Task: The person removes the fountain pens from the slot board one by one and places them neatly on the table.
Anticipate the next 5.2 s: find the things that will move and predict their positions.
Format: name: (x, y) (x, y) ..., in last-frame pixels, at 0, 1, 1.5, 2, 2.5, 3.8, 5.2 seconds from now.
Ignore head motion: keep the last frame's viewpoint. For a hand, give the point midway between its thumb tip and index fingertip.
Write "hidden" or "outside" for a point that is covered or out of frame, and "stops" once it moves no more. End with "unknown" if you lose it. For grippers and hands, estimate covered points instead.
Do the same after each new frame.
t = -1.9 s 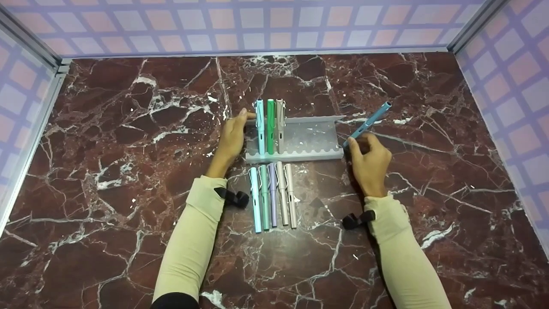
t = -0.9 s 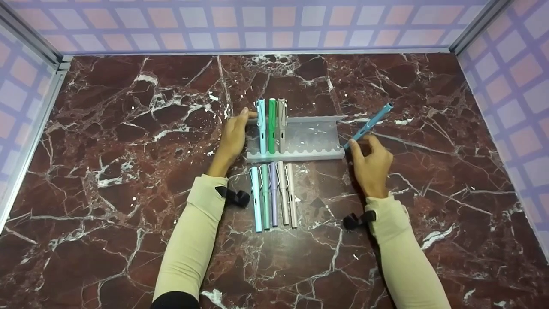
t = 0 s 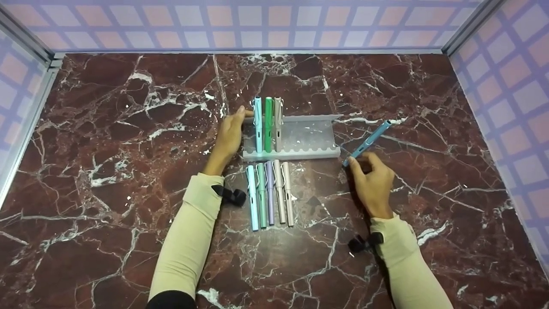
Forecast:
blue fountain pen: (367, 143) (317, 146) (311, 146) (309, 146) (313, 162) (325, 174) (302, 189)
right hand: (350, 154) (305, 158) (298, 159) (296, 159) (298, 177) (315, 188) (301, 203)

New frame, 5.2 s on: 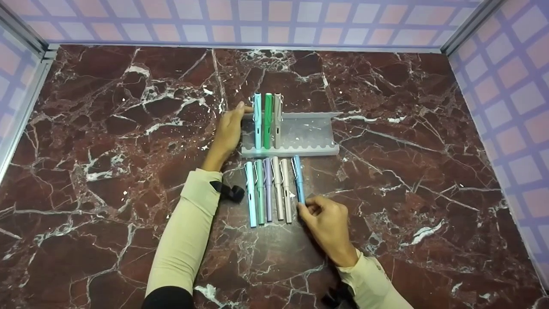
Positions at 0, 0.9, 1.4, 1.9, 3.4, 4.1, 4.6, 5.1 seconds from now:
taupe fountain pen: (278, 121) (278, 121) (278, 121) (278, 121) (304, 120) (353, 120) (360, 152) (342, 155)
right hand: (299, 200) (297, 199) (300, 161) (285, 134) (295, 131) (338, 132) (349, 159) (330, 164)

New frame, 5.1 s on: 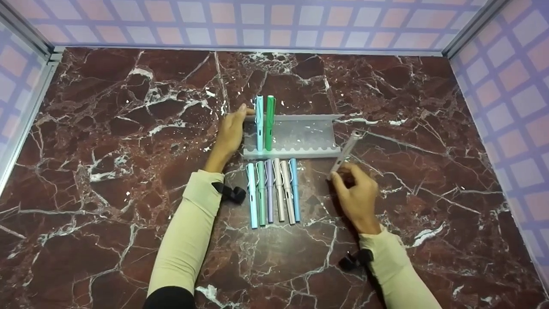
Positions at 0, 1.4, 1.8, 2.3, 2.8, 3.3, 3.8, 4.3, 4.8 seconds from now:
taupe fountain pen: (343, 157) (312, 167) (313, 184) (313, 185) (308, 190) (303, 190) stops
right hand: (331, 166) (304, 180) (307, 197) (313, 199) (313, 202) (308, 201) (311, 188) (300, 157) (273, 137)

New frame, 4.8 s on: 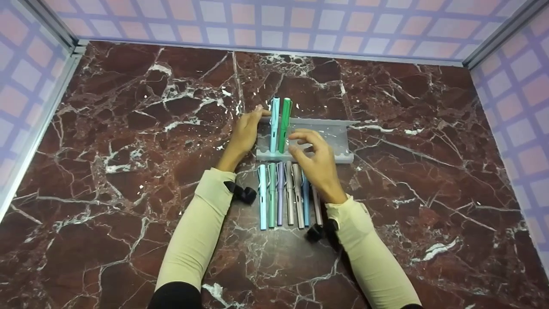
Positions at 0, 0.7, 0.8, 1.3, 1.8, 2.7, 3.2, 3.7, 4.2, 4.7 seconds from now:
bright green fountain pen: (284, 125) (285, 126) (287, 126) (322, 123) (381, 127) (393, 132) (383, 149) (386, 162) (375, 178) (369, 182)
right hand: (287, 139) (277, 146) (279, 145) (304, 138) (356, 136) (377, 145) (371, 161) (376, 167) (366, 181) (362, 189)

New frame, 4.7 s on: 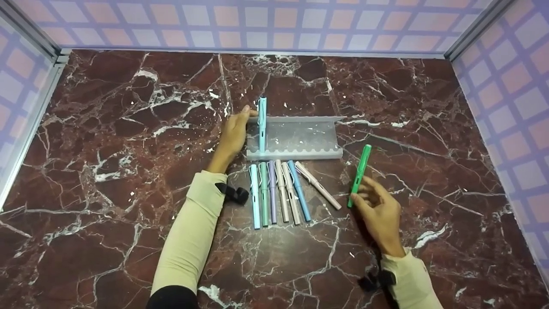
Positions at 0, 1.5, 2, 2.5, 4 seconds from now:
taupe fountain pen: (318, 185) (318, 185) (306, 189) stops
bright green fountain pen: (359, 176) (327, 186) (310, 191) (306, 193) (289, 204)
right hand: (352, 182) (335, 194) (318, 196) (309, 197) (258, 135)

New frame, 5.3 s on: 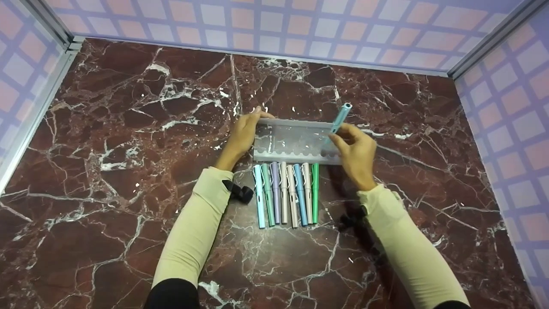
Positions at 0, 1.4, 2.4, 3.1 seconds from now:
light blue fountain pen: (338, 123) (371, 150) (355, 171) (331, 192)
right hand: (327, 128) (360, 154) (345, 176) (327, 196)

